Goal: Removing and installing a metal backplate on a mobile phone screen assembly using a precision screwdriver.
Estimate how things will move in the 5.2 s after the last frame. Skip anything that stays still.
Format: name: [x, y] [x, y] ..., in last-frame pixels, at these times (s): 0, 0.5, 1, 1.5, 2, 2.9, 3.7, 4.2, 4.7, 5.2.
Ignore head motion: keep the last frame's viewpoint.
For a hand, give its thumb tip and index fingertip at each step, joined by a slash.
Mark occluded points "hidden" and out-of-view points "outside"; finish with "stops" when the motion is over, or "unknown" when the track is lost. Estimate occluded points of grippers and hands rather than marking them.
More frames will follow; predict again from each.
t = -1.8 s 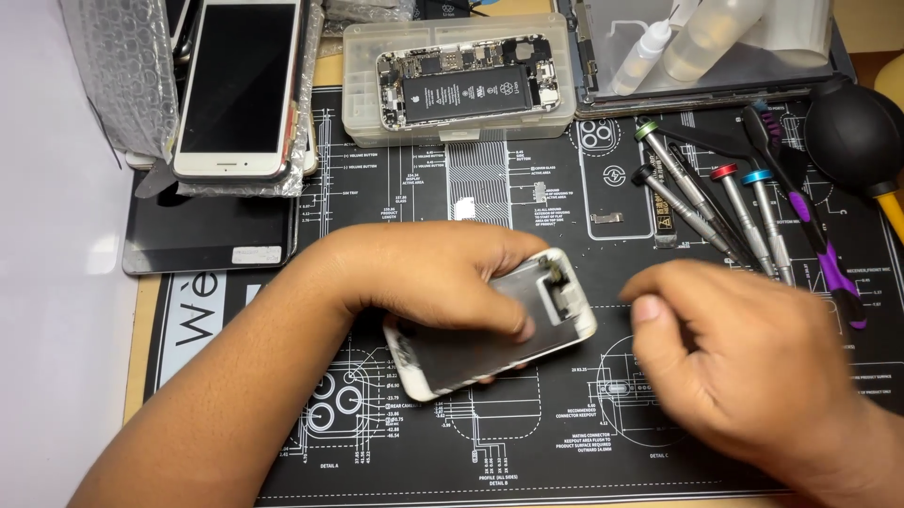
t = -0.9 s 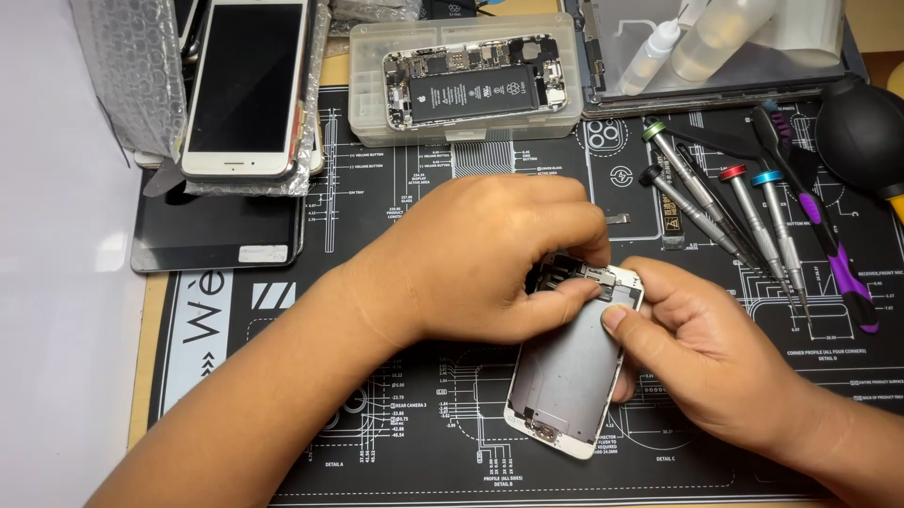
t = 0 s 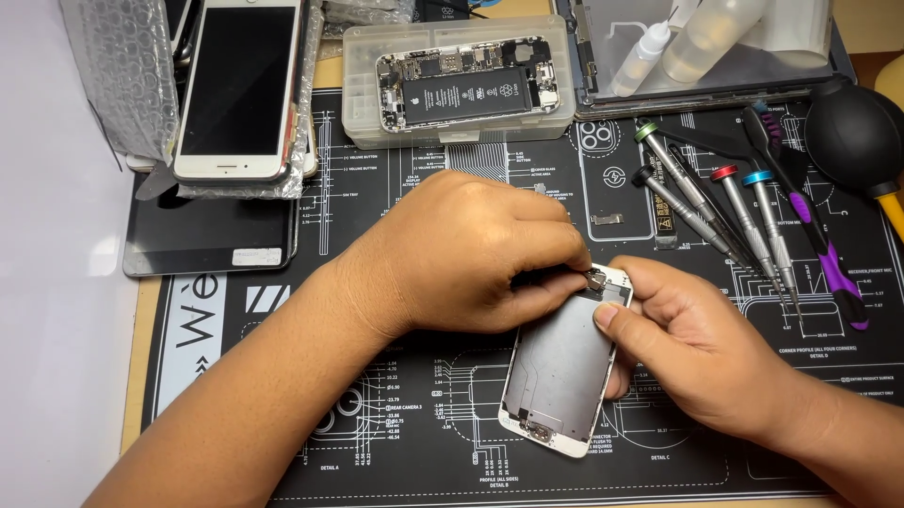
white phone screen assembly: [565, 358] [567, 359] [585, 401] [578, 414] [568, 385] [563, 376] [561, 375] [560, 382] [569, 387] [575, 390]
thin metal backplate: [561, 367] [562, 370] [585, 410] [580, 422] [567, 392] [562, 383] [560, 382] [561, 392] [571, 397] [577, 400]
small silver metal bracket: [595, 277] [598, 277] [580, 210] hidden hidden hidden hidden hidden hidden hidden
small earpiece speaker: hidden hidden [585, 322] [570, 340] [571, 304] [572, 297] [573, 297] [572, 303] [577, 311] [570, 310]
black front camera flex cable: hidden hidden [569, 335] [556, 353] [556, 315] hidden hidden [550, 324] [547, 330] [546, 330]
left hand: [574, 271]/[564, 268] [583, 274]/[573, 268] [556, 219]/[551, 217] [525, 234]/[513, 234] [565, 272]/[555, 275] [554, 297]/[558, 295] [554, 298]/[554, 300] [556, 298]/[559, 305] [558, 315]/[585, 307] [556, 318]/[553, 304]
right hand: [596, 310]/[589, 331] [596, 309]/[585, 330] [602, 348]/[631, 374] [594, 365]/[627, 384] [591, 337]/[598, 360] [589, 323]/[582, 346] [585, 328]/[582, 348] [583, 327]/[581, 348] [579, 332]/[557, 347] [579, 332]/[586, 360]

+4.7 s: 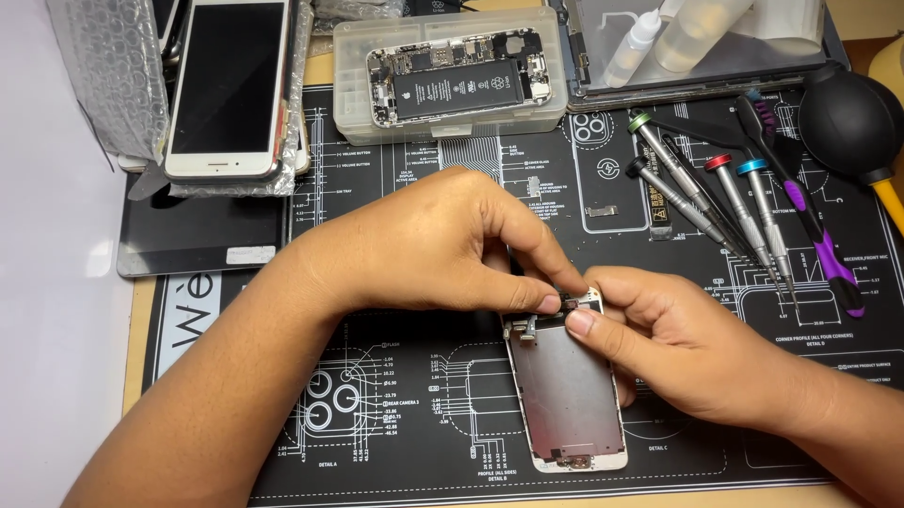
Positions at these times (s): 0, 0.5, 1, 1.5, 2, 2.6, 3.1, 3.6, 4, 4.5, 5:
white phone screen assembly: [562, 380] [568, 382] [567, 397] [568, 397] [624, 339] [609, 337] [608, 336] [604, 333] [668, 297] [638, 310] [629, 315]
thin metal backplate: [565, 389] [571, 392] [571, 407] [572, 407] [620, 350] [606, 347] [605, 346] [601, 342] [659, 306] [632, 320] [623, 323]
small earpiece speaker: [568, 302] [561, 302] [505, 232] [497, 230] stops
black front camera flex cable: [540, 323] [539, 323] [538, 337] [539, 336] [618, 269] [605, 253] [599, 269] [598, 258] [513, 255] [482, 255] [484, 263]
left hand: [548, 307]/[575, 298] [547, 310]/[544, 296] [500, 247]/[502, 240] [497, 261]/[506, 224] [627, 299]/[616, 239] [588, 250]/[600, 234] [570, 255]/[597, 256] [591, 257]/[595, 248] [499, 266]/[505, 266] [471, 249]/[478, 258] [460, 268]/[454, 264]
right hand: [572, 324]/[551, 340] [572, 324]/[579, 352] [569, 341]/[602, 367] [569, 340]/[595, 366] [671, 272]/[674, 307] [644, 273]/[635, 301] [642, 273]/[639, 304] [634, 269]/[630, 299] [743, 254]/[728, 264] [694, 260]/[691, 288] [681, 264]/[682, 292]

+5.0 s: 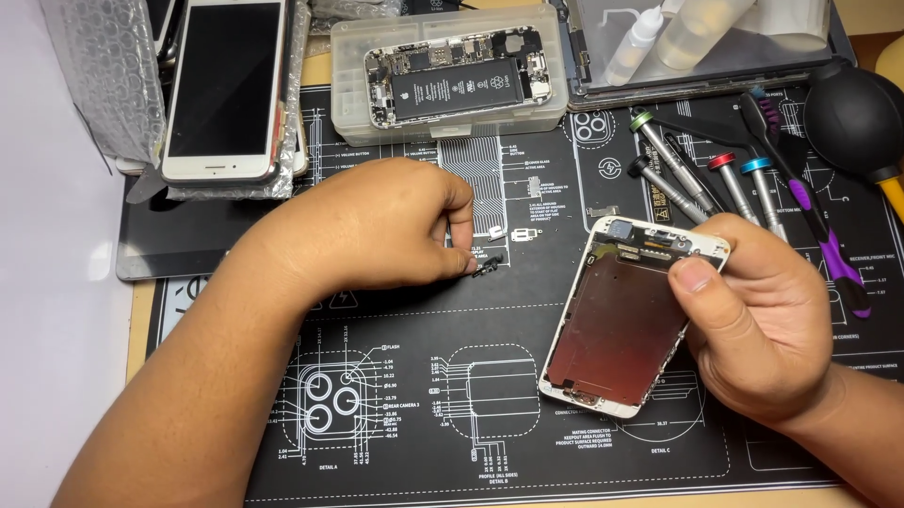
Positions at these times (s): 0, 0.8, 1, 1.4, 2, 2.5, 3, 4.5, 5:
white phone screen assembly: [633, 317] [613, 271] [605, 259] [609, 209] [626, 205] [612, 192] [600, 177] [596, 195] [594, 218]
thin metal backplate: [627, 326] [608, 279] [599, 267] [602, 218] [619, 215] [607, 202] [589, 190] [591, 205] [594, 230]
left hand: [462, 270]/[455, 267] [576, 302]/[566, 273] [571, 284]/[561, 267] [567, 215]/[572, 208] [587, 230]/[602, 209] [566, 202]/[594, 181] [606, 262]/[595, 129] [561, 257]/[622, 147] [552, 265]/[622, 187]
right hand: [687, 266]/[687, 295] [677, 242]/[659, 256] [677, 241]/[659, 241] [678, 241]/[715, 166] [691, 217]/[745, 177] [726, 202]/[728, 185] [714, 202]/[710, 186] [710, 213]/[713, 198] [678, 231]/[720, 173]

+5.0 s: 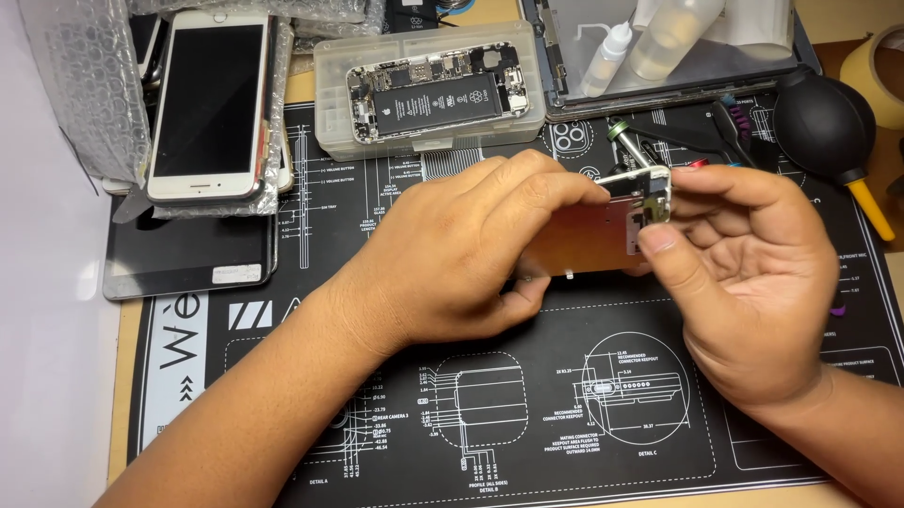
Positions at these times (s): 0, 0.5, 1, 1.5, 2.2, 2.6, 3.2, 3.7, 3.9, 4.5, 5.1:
white phone screen assembly: [568, 226] [567, 236] [578, 246] [578, 241] [630, 184] [589, 199] [574, 247] [602, 306] [615, 325] [623, 329] [624, 326]
thin metal backplate: [568, 237] [567, 247] [571, 255] [569, 260] [610, 211] [595, 228] [583, 269] [597, 329] [604, 343] [613, 358] [615, 353]
left hand: [528, 272]/[590, 196] [544, 298]/[580, 203] [536, 288]/[600, 197] [530, 284]/[591, 199] [547, 190]/[530, 145] [541, 206]/[536, 128] [530, 242]/[555, 170] [574, 293]/[622, 264] [569, 318]/[631, 290] [601, 319]/[644, 310] [601, 324]/[640, 307]
right hand: [649, 236]/[686, 180] [684, 228]/[680, 184] [679, 250]/[661, 172] [667, 250]/[668, 192] [674, 297]/[685, 171] [611, 328]/[648, 203] [596, 369]/[617, 233] [710, 253]/[703, 219] [686, 264]/[692, 256] [669, 270]/[677, 269] [683, 265]/[684, 272]

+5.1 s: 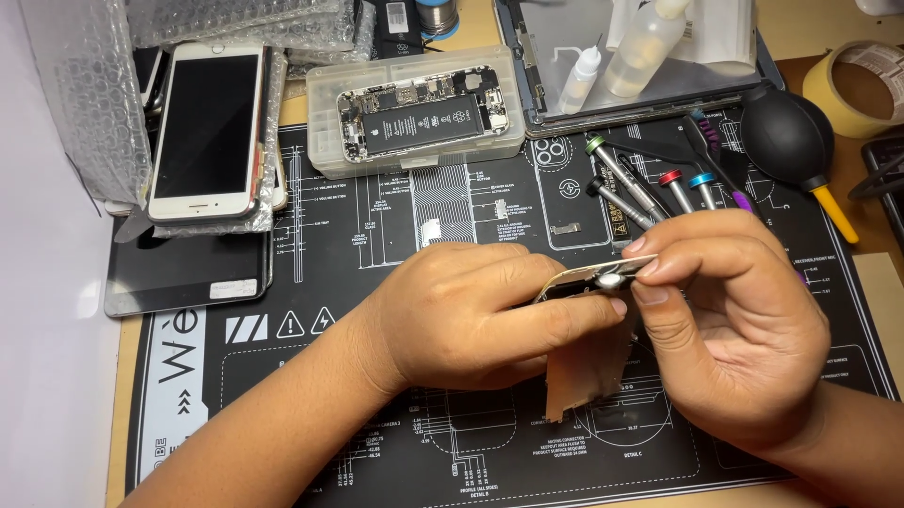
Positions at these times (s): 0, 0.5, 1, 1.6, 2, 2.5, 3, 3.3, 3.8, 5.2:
white phone screen assembly: [596, 330] [590, 318] [619, 322] [602, 315] [597, 323] [589, 333] [580, 333] [583, 329] [598, 370] [562, 345]
thin metal backplate: [588, 356] [583, 342] [602, 366] [488, 201] [315, 61] [207, 57] [274, 92] [280, 89] [326, 268] [340, 313]
left hand: [573, 328]/[609, 312] [564, 285]/[604, 294] [615, 284]/[612, 289] [414, 152]/[449, 137] [329, 109]/[315, 135] [260, 108]/[269, 99] [177, 44]/[327, 35] [203, 41]/[317, 13] [372, 264]/[296, 266] [375, 289]/[305, 299]
right hand: [649, 272]/[650, 278] [667, 249]/[649, 231] [668, 245]/[647, 230] [676, 226]/[644, 225] [652, 232]/[623, 234] [636, 238]/[609, 239] [623, 242]/[594, 241] [623, 236]/[591, 239] [594, 266]/[562, 286] [605, 264]/[561, 256]

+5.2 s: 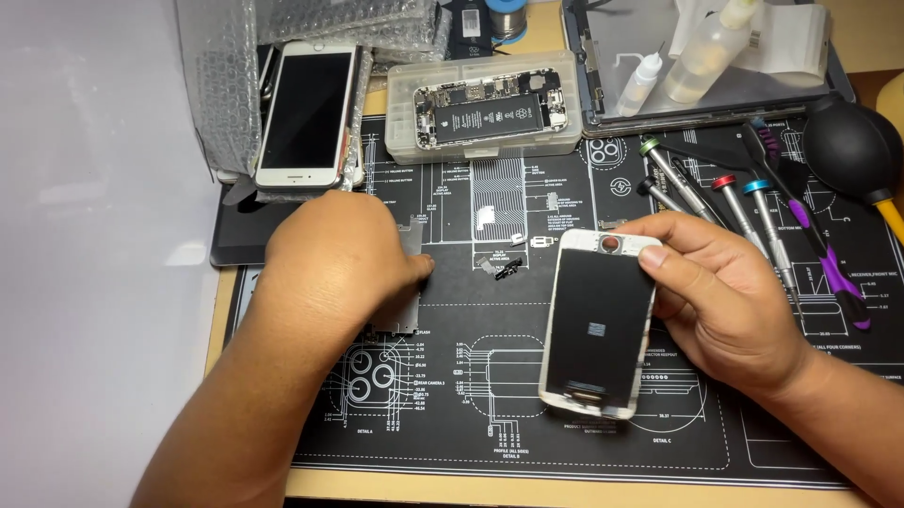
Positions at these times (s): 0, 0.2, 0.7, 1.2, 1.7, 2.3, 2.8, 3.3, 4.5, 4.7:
white phone screen assembly: [599, 323] [617, 338] [634, 374] [635, 400] [652, 395] [585, 249] [583, 237] stops
thin metal backplate: [400, 279] [405, 280] [490, 266] [644, 370] [653, 391] [586, 241] [588, 226] [588, 232] stops
left hand: [433, 261]/[371, 265] [442, 254]/[374, 277] [479, 316]/[517, 242] [612, 396]/[679, 315] [627, 425]/[635, 352] [591, 288]/[590, 200] [589, 281]/[565, 188] [586, 281]/[576, 196] [579, 278]/[594, 184] [581, 280]/[596, 189]
right hand: [646, 251]/[605, 243] [638, 253]/[608, 269] [611, 263]/[600, 306] [605, 320]/[596, 309] [605, 294]/[580, 308] [725, 182]/[592, 220] [665, 234]/[617, 236] [663, 235]/[616, 237] [657, 229]/[602, 226] [658, 231]/[604, 228]

